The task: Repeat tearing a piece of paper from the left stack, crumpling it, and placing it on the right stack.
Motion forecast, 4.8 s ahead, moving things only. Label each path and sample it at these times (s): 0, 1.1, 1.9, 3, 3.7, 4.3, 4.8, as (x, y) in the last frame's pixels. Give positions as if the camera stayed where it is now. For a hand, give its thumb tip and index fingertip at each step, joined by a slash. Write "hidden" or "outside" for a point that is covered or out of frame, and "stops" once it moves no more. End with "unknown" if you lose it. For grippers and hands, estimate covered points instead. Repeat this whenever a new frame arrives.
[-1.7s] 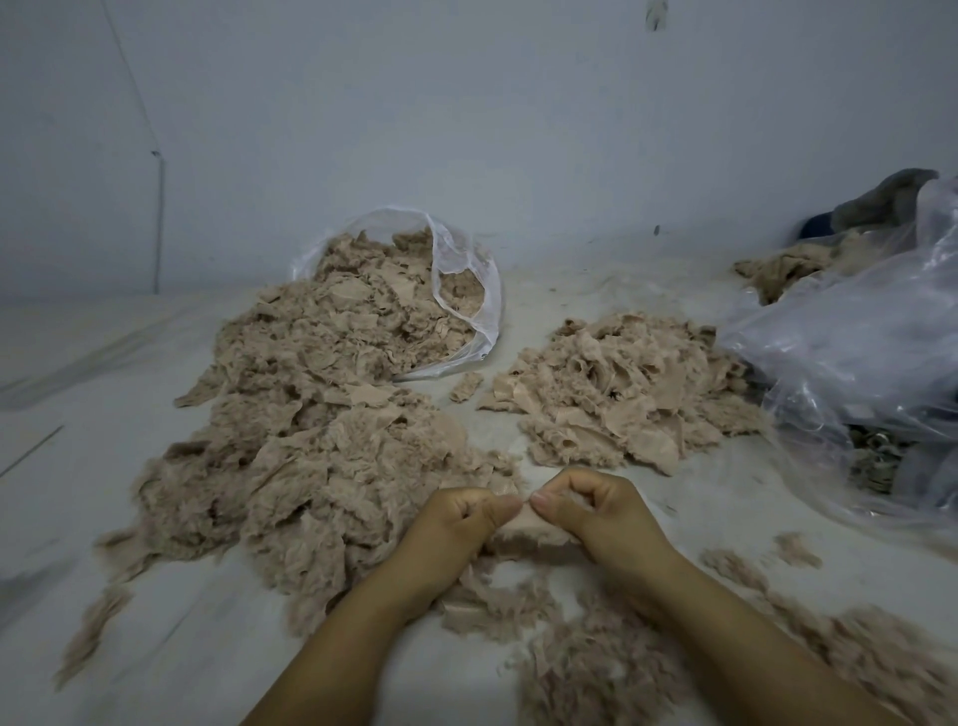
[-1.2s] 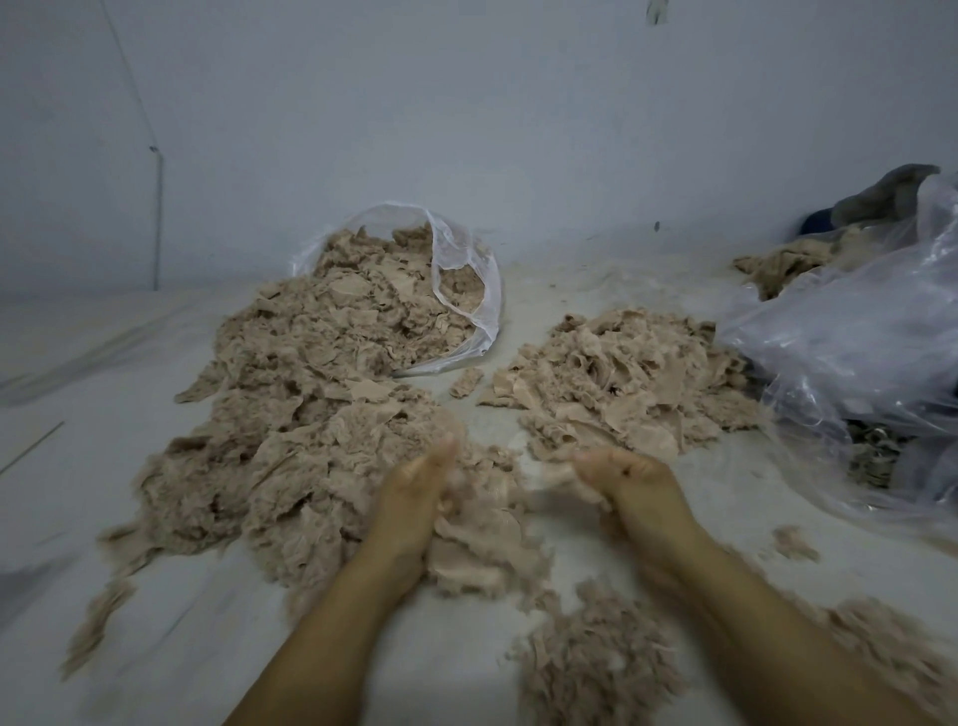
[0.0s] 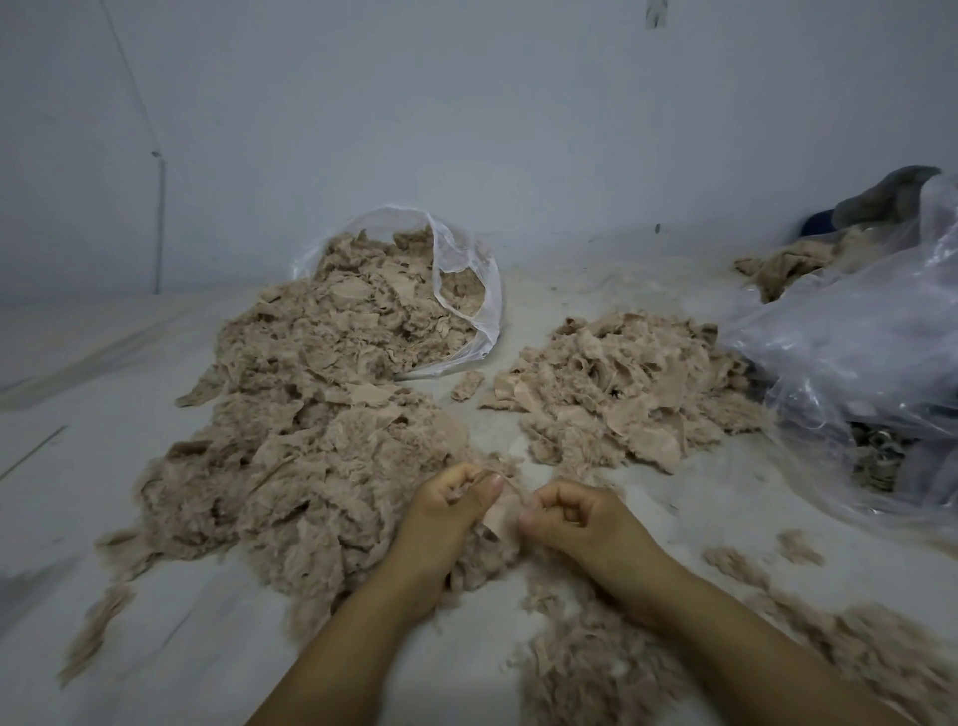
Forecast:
oblong brown paper scrap: hidden hidden (468, 590) (496, 563) (555, 500) (571, 497) (533, 500)
left hand: (501, 477)/(510, 489) (445, 451)/(463, 442) (328, 486)/(355, 471) (402, 514)/(417, 481) (457, 465)/(464, 485) (523, 507)/(516, 490) (508, 493)/(508, 515)
right hand: (513, 513)/(524, 527) (528, 516)/(535, 531) (510, 574)/(510, 537) (513, 546)/(525, 545) (543, 485)/(559, 469) (565, 488)/(576, 465) (547, 469)/(553, 478)

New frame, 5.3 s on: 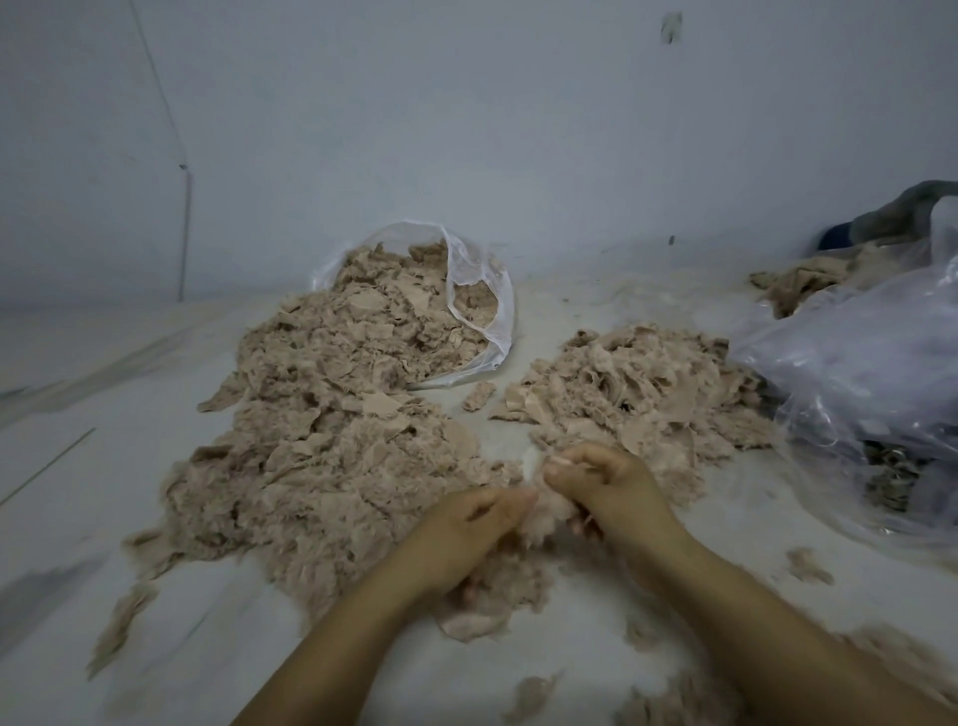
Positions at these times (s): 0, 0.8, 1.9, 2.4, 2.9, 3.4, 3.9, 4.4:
oblong brown paper scrap: (546, 506) (612, 427) stops
ragged brown paper scrap: hidden hidden (508, 556) (507, 543) (523, 535) (533, 511) (523, 531) (607, 545)
left hand: (535, 494)/(533, 532) (490, 478)/(496, 492) (451, 493)/(478, 487) (450, 518)/(498, 498) (530, 554)/(520, 536) (505, 510)/(503, 534) (529, 546)/(525, 550) (491, 497)/(501, 509)
right hand: (544, 469)/(547, 479) (550, 444)/(546, 459) (520, 541)/(540, 544) (538, 515)/(533, 521) (522, 514)/(527, 512) (554, 482)/(562, 482) (517, 518)/(529, 511) (565, 484)/(572, 526)

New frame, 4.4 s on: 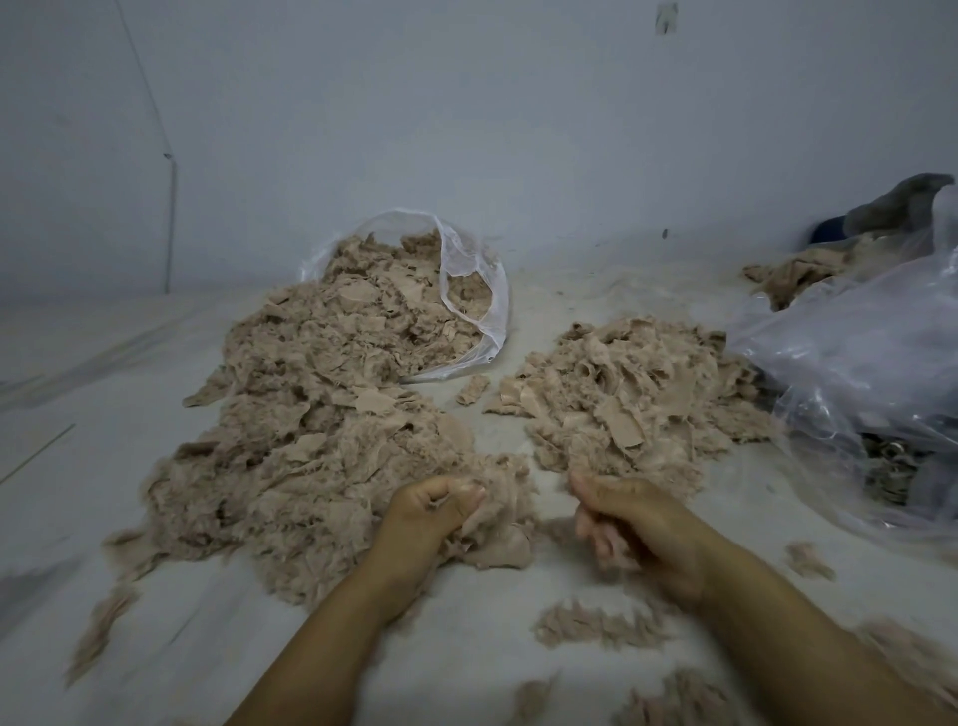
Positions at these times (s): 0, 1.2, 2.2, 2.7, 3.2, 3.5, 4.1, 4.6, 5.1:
flat brown paper scrap: (501, 548) (502, 541) (517, 522) (526, 511) (520, 519) (488, 508) (512, 511) (480, 503) (523, 535)
left hand: (486, 493)/(497, 505) (445, 503)/(469, 486) (532, 503)/(530, 491) (513, 512)/(511, 483) (527, 525)/(519, 522) (475, 474)/(491, 488) (481, 472)/(491, 506) (466, 486)/(458, 479) (517, 510)/(520, 526)
right hand: (564, 480)/(571, 522) (533, 531)/(545, 543) (514, 522)/(506, 520) (517, 514)/(540, 532) (527, 494)/(536, 514) (524, 531)/(547, 558) (527, 494)/(541, 522) (554, 469)/(545, 480) (530, 486)/(536, 508)

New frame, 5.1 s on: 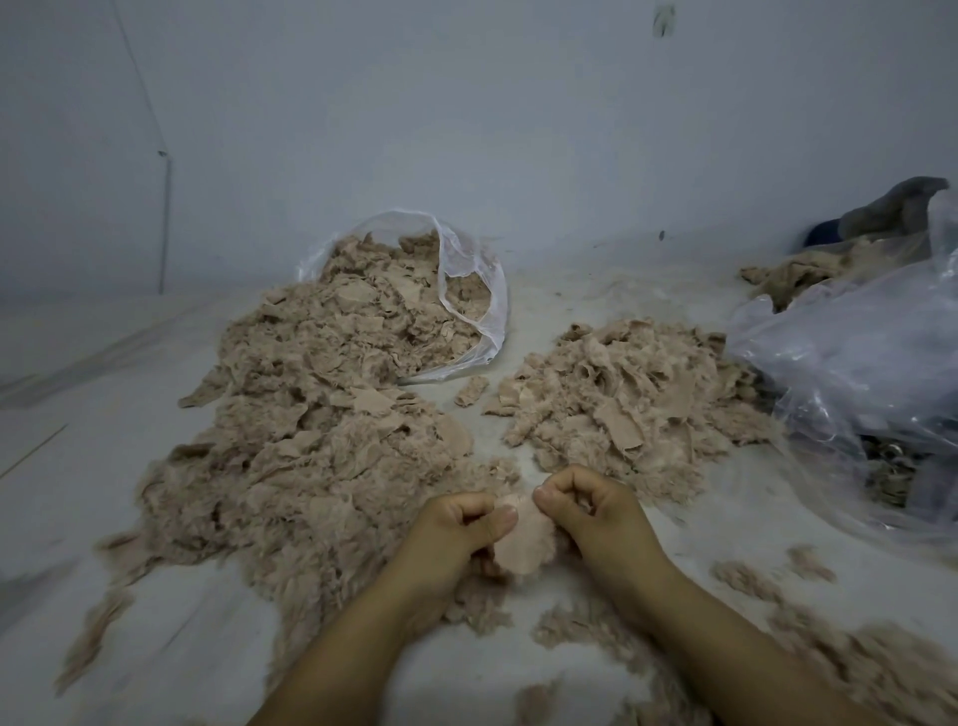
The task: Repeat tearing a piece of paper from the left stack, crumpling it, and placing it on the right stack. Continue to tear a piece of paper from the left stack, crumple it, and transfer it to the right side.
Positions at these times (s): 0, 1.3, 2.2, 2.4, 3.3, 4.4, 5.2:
flat brown paper scrap: hidden (539, 510) (553, 526) (514, 502) (605, 419) stops
left hand: (518, 512)/(521, 528) (440, 490)/(449, 506) (542, 488)/(545, 482) (498, 471)/(507, 478) (505, 536)/(509, 543) (520, 498)/(511, 517) (524, 497)/(535, 507)
right hand: (531, 488)/(538, 510) (555, 498)/(568, 508) (536, 480)/(526, 483) (560, 463)/(551, 482) (519, 489)/(527, 515) (550, 459)/(568, 498) (522, 482)/(537, 502)

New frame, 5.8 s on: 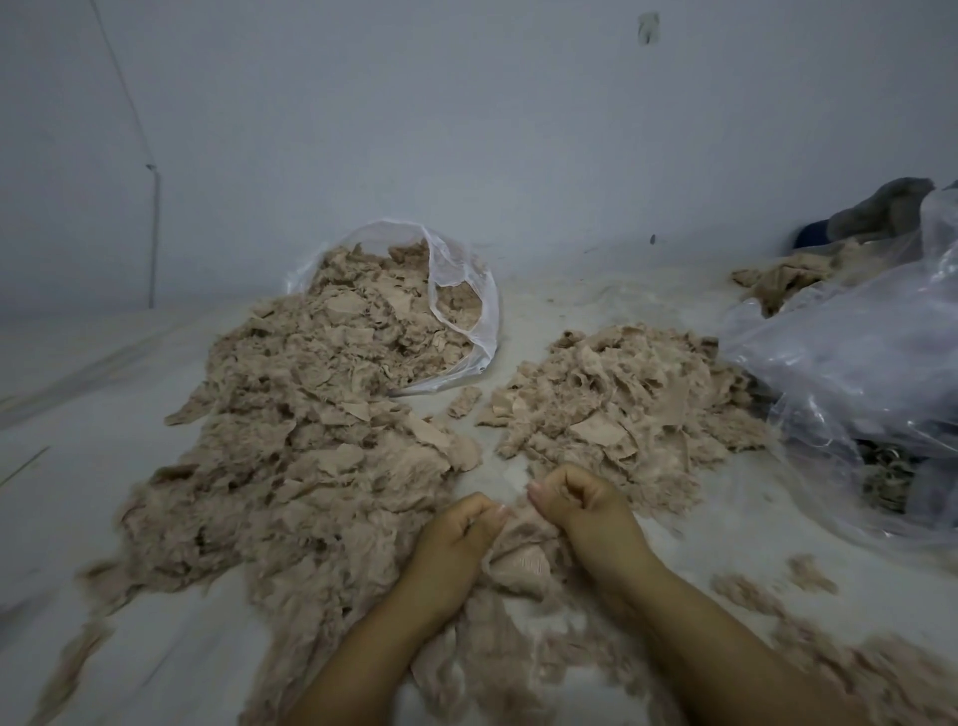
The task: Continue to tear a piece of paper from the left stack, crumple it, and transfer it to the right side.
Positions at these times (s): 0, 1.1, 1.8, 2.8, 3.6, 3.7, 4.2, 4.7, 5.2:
crumpled brown paper scrap: (521, 554) (539, 499) (524, 530) (508, 526) hidden hidden hidden hidden hidden
ragged brown paper scrap: hidden hidden hidden hidden (494, 539) (486, 534) (495, 524) (520, 541) (565, 509)
left hand: (506, 500)/(501, 534) (517, 509)/(516, 515) (510, 495)/(530, 511) (505, 495)/(496, 471) (484, 501)/(465, 539) (491, 507)/(490, 516) (484, 522)/(496, 517) (513, 540)/(503, 529) (506, 545)/(513, 550)
right hand: (524, 483)/(543, 512) (531, 468)/(525, 501) (518, 472)/(504, 504) (512, 522)/(527, 529) (532, 536)/(519, 526) (515, 576)/(502, 556) (588, 550)/(596, 569) (530, 537)/(537, 541) (570, 487)/(566, 489)

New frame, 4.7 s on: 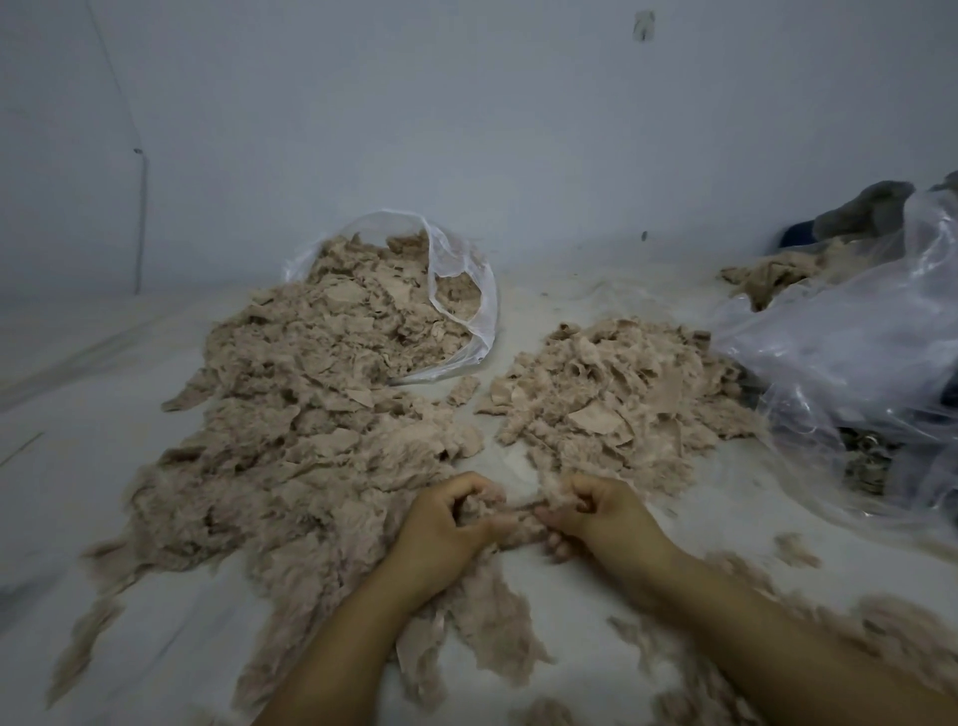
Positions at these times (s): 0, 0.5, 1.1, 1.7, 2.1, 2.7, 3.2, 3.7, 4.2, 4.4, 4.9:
ragged brown paper scrap: (524, 519) (566, 489) (540, 508) (535, 519) hidden hidden hidden hidden hidden hidden hidden
small brown paper scrap: hidden hidden hidden hidden hidden (503, 534) (538, 530) (565, 501) hidden hidden hidden
crumpled brown paper scrap: hidden hidden hidden hidden hidden hidden hidden hidden (478, 589) (511, 528) (554, 514)
left hand: (517, 518)/(508, 507) (509, 524)/(515, 529) (507, 488)/(517, 506) (535, 508)/(523, 499) (473, 471)/(484, 463) (494, 495)/(504, 504) (549, 520)/(549, 493) (504, 477)/(512, 499) (490, 505)/(502, 498) (526, 543)/(522, 509) (484, 478)/(477, 514)
right hand: (532, 516)/(540, 519) (571, 469)/(567, 470) (569, 466)/(570, 477) (545, 489)/(551, 499) (615, 431)/(607, 426) (519, 540)/(492, 523) (530, 497)/(539, 511) (561, 462)/(562, 472) (471, 610)/(486, 584) (530, 503)/(547, 525) (550, 486)/(546, 524)

